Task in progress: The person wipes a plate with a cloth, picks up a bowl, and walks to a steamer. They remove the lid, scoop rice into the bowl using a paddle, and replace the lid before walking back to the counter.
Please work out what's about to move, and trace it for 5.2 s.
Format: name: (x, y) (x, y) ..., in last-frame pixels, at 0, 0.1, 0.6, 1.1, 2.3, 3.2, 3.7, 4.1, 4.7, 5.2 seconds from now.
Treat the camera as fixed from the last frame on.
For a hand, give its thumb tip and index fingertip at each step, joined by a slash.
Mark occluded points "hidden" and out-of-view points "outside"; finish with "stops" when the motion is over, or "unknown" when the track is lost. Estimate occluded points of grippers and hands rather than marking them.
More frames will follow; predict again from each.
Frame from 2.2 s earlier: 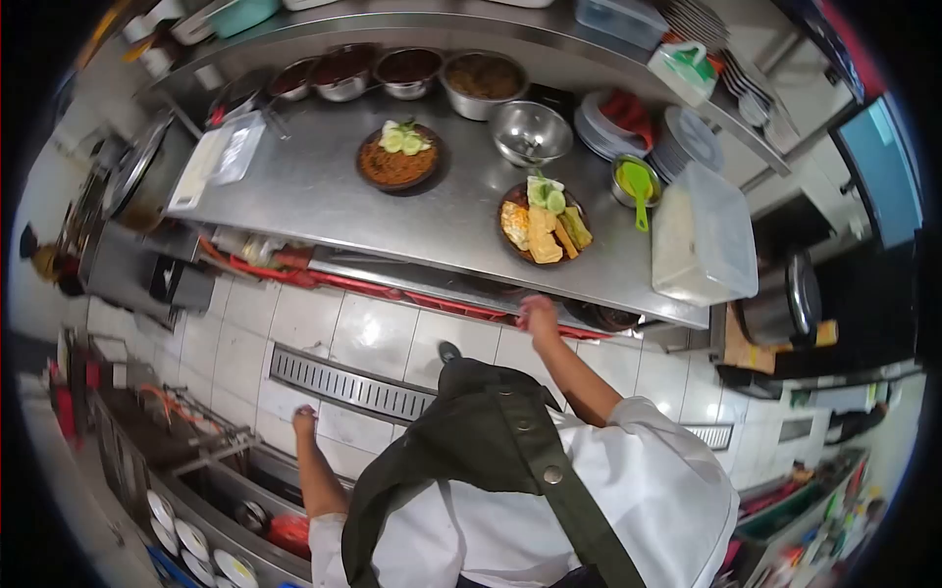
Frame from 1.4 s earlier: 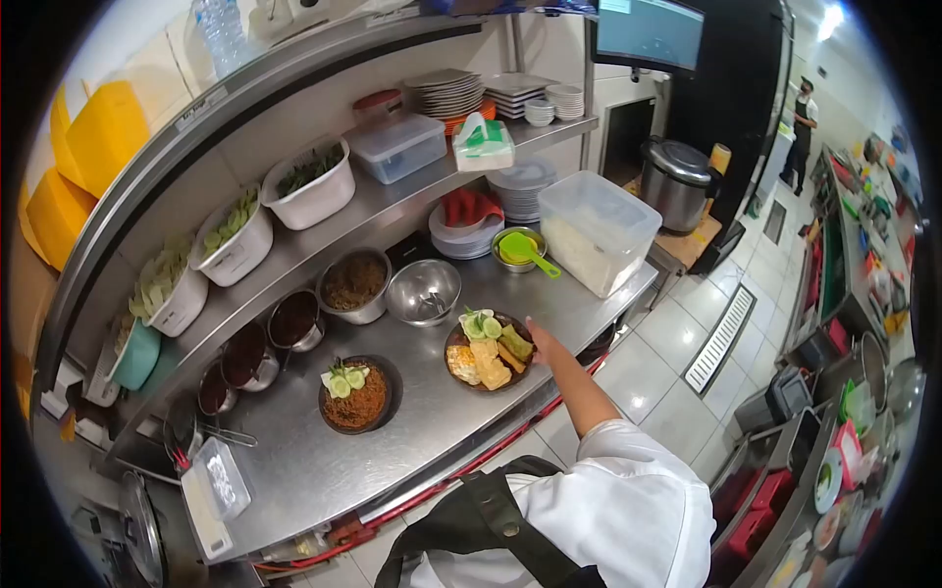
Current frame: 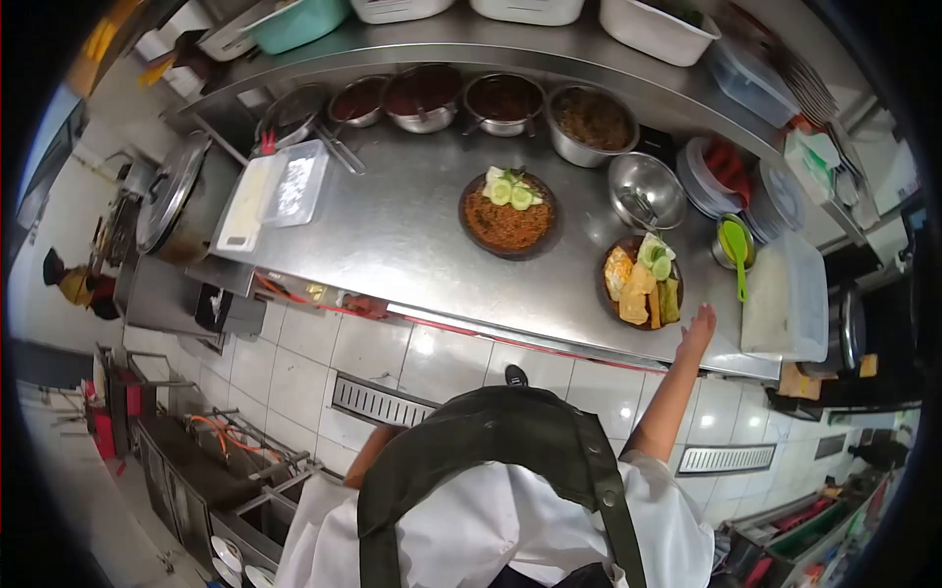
green rice paddle: (736, 251) (736, 251) (740, 249) (725, 216) hidden (630, 336) (698, 213) (717, 164) (674, 259) (625, 380)
small yellow bowl: (732, 243) (732, 243) (732, 243) (728, 238) (536, 300) (435, 241) stops
white round plate: (779, 197) (779, 197) hidden hidden hidden (594, 253) (560, 249) (573, 241) (641, 334) (593, 416)
red cloth: (727, 166) (727, 166) (727, 166) (727, 166) (727, 166) (727, 166) (713, 167) (695, 216) (629, 340) (591, 429)
left hand: (408, 409)/(401, 406) (408, 409)/(401, 406) (424, 409)/(413, 404) (433, 392)/(431, 386) (535, 320)/(531, 304) (518, 234)/(535, 243) (509, 312)/(505, 290) (511, 322)/(509, 297) (586, 387)/(610, 364) (531, 465)/(557, 441)
right hand: (700, 300)/(701, 298) (701, 299)/(707, 295) (736, 271)/(750, 263) (725, 244)/(735, 221) (773, 191)/(776, 187) (654, 303)/(652, 287) (713, 148)/(719, 138) (742, 183)/(745, 174) (683, 307)/(695, 292) (627, 420)/(644, 404)

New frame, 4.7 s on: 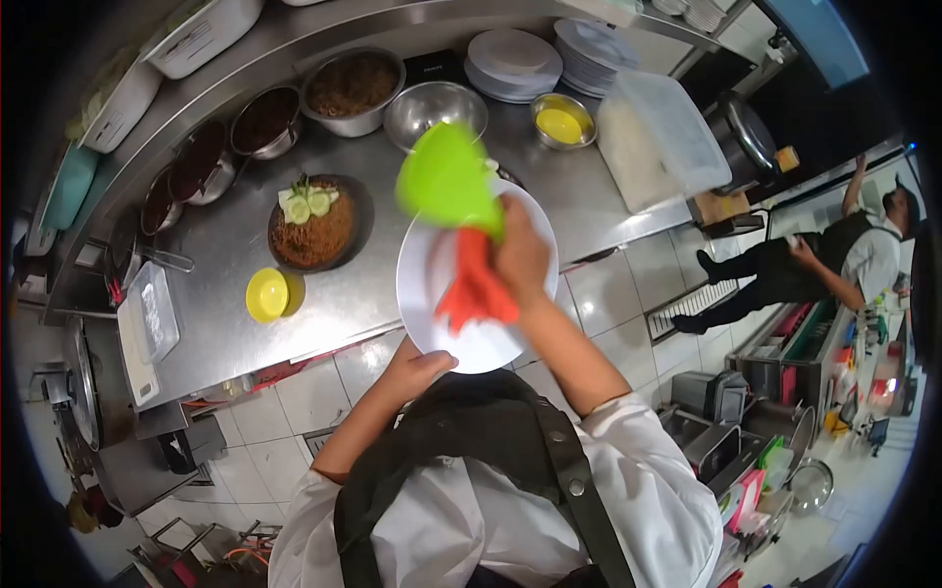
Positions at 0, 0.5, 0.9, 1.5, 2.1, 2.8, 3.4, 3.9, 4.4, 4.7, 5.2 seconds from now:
green rice paddle: (453, 185) (460, 344) (662, 231) (693, 110) (579, 102) (452, 279) (261, 263) (226, 247) (171, 490) (144, 514) (128, 539)
small yellow bowl: (269, 294) (269, 294) (269, 294) (269, 294) (269, 294) (269, 294) (264, 295) (233, 295) (203, 500) (187, 559) (158, 570)
white round plate: (475, 276) (458, 454) (570, 352) (592, 80) (418, 183) (222, 416) (200, 418) (198, 322) (148, 414) hidden hidden
red cloth: (474, 285) (491, 397) (590, 271) (611, 134) (603, 44) (603, 44) (603, 44) (603, 44) hidden hidden hidden
left hand: (445, 364)/(457, 327) (440, 463)/(449, 430) (489, 376)/(500, 327) (530, 134)/(518, 113) (405, 295)/(382, 274) (245, 452)/(237, 440) (235, 439)/(235, 427) (232, 355)/(230, 351) (199, 519)/(198, 500) (185, 574)/(184, 561) (158, 581)/(156, 571)
right hand: (496, 228)/(503, 204) (496, 382)/(501, 358) (648, 262)/(660, 246) (676, 109)/(669, 105) (574, 117)/(561, 120) (462, 298)/(469, 292) (274, 294)/(276, 283) (237, 291)/(234, 281) (186, 496)/(183, 490) (152, 519)/(155, 515) (130, 541)/(132, 537)

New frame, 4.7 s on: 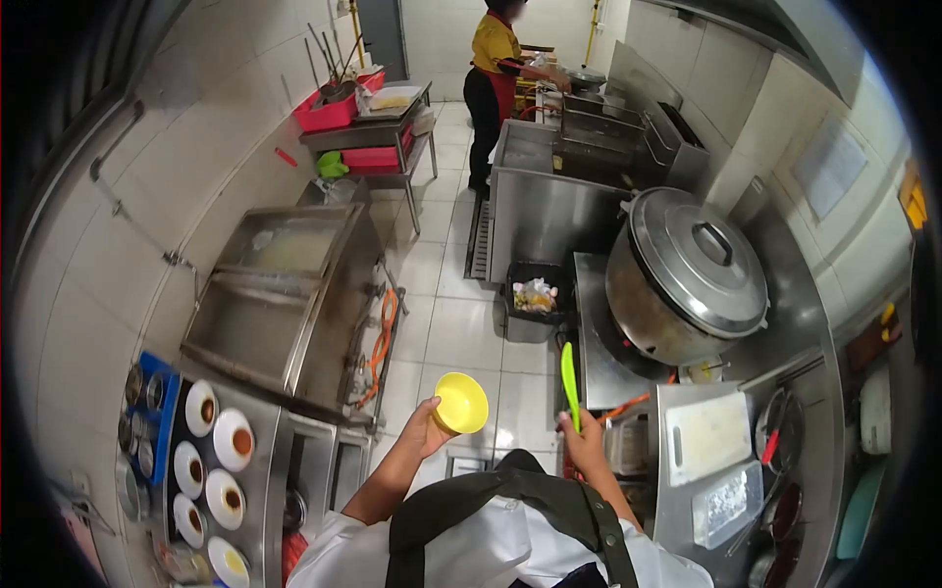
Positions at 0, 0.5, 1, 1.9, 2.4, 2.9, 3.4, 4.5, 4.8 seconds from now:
green rice paddle: (571, 390) (489, 178) (442, 113) (461, 97) (445, 97) (447, 85) (459, 71) (437, 61) (454, 50)
small yellow bowl: (459, 403) (423, 201) (410, 116) (454, 95) (453, 103) (452, 88) (451, 72) (435, 63) (457, 53)
left hand: (438, 398)/(458, 392) (407, 189)/(422, 193) (414, 110)/(416, 110) (452, 83)/(456, 91) (455, 91)/(456, 101) (450, 77)/(454, 83) (445, 63)/(451, 69) (431, 57)/(435, 61) (452, 48)/(458, 53)
right hand: (562, 416)/(564, 424) (490, 191)/(493, 198) (445, 119)/(446, 123) (480, 86)/(483, 89) (489, 83)/(489, 88) (479, 56)/(475, 59) (474, 51)/(471, 55) (471, 48)/(471, 51) (466, 48)/(469, 52)

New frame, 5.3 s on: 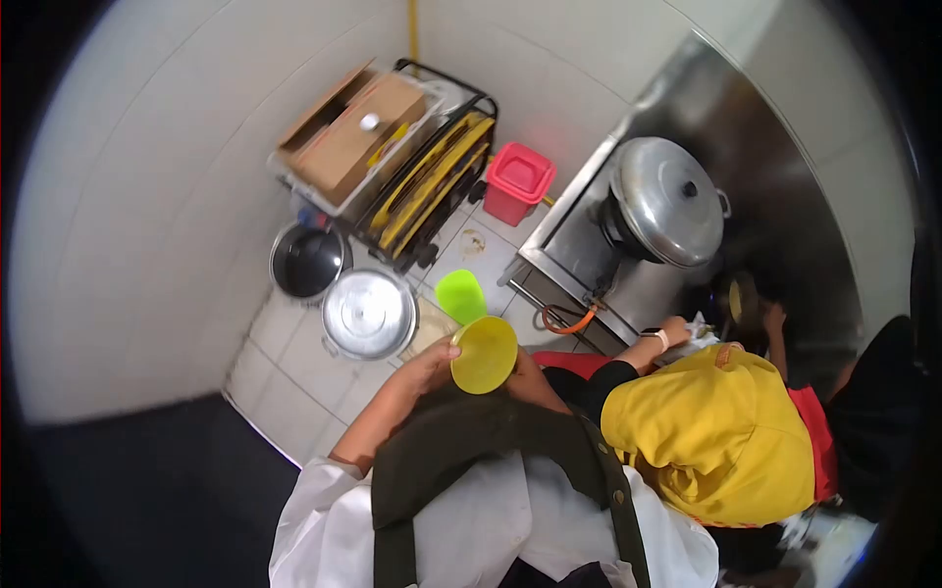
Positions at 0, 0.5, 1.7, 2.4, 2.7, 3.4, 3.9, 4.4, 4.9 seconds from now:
green rice paddle: (465, 303) (612, 220) (548, 11) (334, 70) (507, 47) (705, 198) (711, 186) (714, 185) (702, 214)
small yellow bowl: (484, 354) (495, 180) (405, 123) (308, 159) (402, 96) (632, 120) (620, 105) (611, 89) (666, 119)
domed metal lid with black knob: (670, 200) (670, 200) (552, 67) (355, 110) stops
left hand: (458, 347)/(482, 334) (468, 166)/(495, 184) (379, 125)/(405, 132) (300, 152)/(319, 158) (367, 96)/(389, 104) (602, 104)/(607, 122) (588, 91)/(597, 107) (581, 77)/(590, 94) (665, 128)/(657, 119)
right hand: (489, 368)/(492, 347) (591, 235)/(583, 238) (558, 41)/(572, 36) (345, 85)/(353, 84) (518, 70)/(527, 71) (714, 206)/(713, 208) (722, 195)/(721, 193) (725, 195)/(721, 191) (707, 227)/(706, 218)

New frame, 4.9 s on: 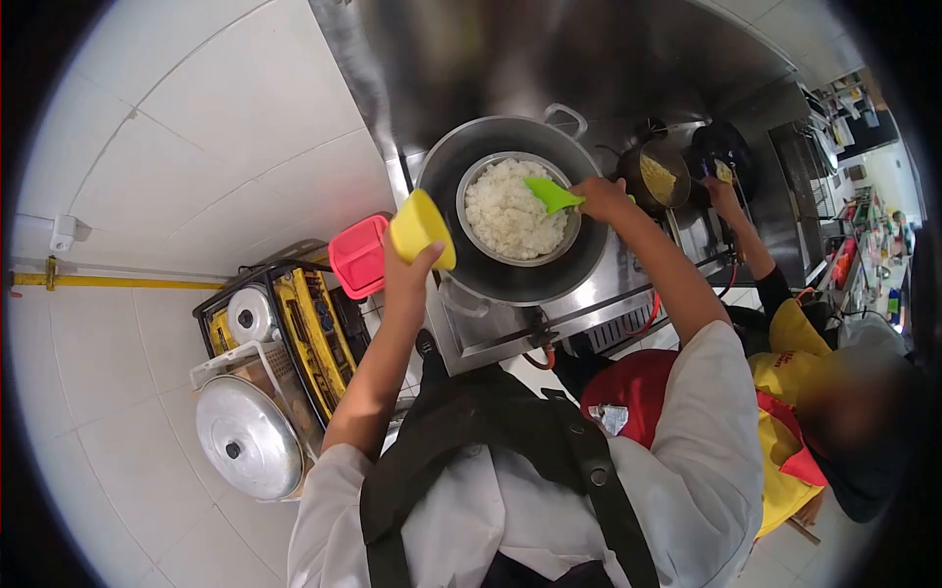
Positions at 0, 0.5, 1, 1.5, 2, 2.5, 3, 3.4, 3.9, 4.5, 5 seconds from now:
green rice paddle: (561, 197) (557, 197) (562, 196) (614, 204) (574, 196) (583, 207) (547, 233) (582, 234) (554, 234) (635, 274) (586, 197)
small yellow bowl: (421, 231) (457, 200) (431, 205) (424, 332) (478, 332) stops
left hand: (435, 245)/(410, 215) (479, 215)/(440, 188) (445, 219)/(420, 193) (393, 341)/(411, 311) (465, 331)/(464, 328) (465, 338)/(460, 333) (469, 345)/(459, 327) (458, 347)/(449, 324) (429, 339)/(422, 330) (380, 392)/(374, 392) (477, 231)/(456, 202)
right hand: (581, 212)/(569, 193) (579, 205)/(562, 194) (587, 200)/(567, 192) (622, 241)/(628, 235) (580, 232)/(589, 231) (582, 241)/(589, 241) (568, 258)/(572, 240) (591, 265)/(600, 243) (570, 260)/(570, 246) (612, 296)/(619, 289) (570, 232)/(584, 236)

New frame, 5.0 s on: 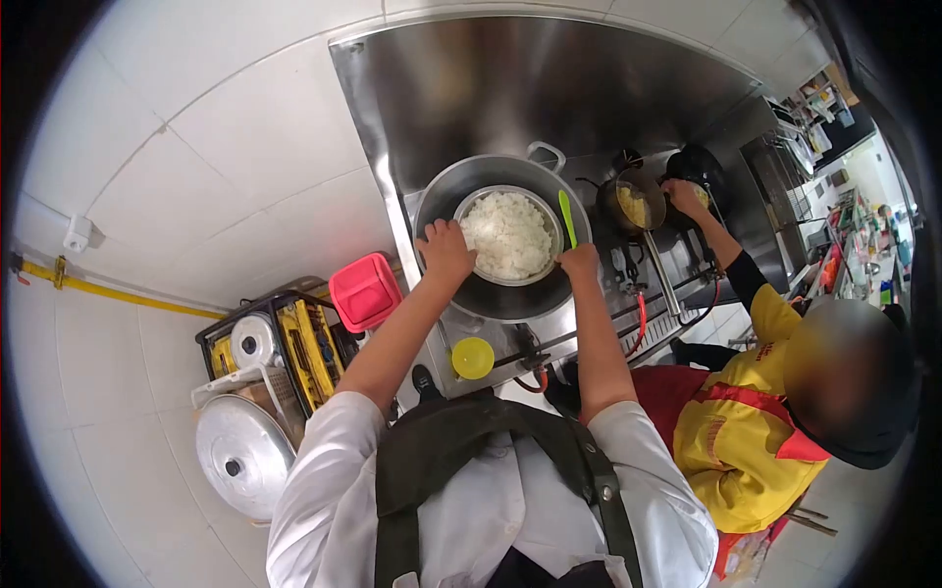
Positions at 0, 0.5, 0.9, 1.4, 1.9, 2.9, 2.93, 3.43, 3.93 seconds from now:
green rice paddle: (568, 222) (569, 224) (566, 220) (567, 218) (564, 214) (581, 350) (579, 357) (603, 422) (430, 444)
left hand: (471, 252)/(452, 227) (470, 264)/(452, 241) (477, 267)/(453, 241) (474, 268)/(453, 246) (471, 262)/(454, 246) (543, 380)/(547, 365) (550, 388)/(553, 375) (603, 438)/(604, 437) (456, 462)/(450, 465)
right hand: (555, 255)/(568, 258) (555, 255)/(566, 261) (552, 255)/(565, 256) (555, 254)/(569, 250) (562, 244)/(571, 242) (560, 386)/(573, 376) (556, 393)/(570, 383) (557, 464)/(556, 460) (610, 512)/(603, 508)

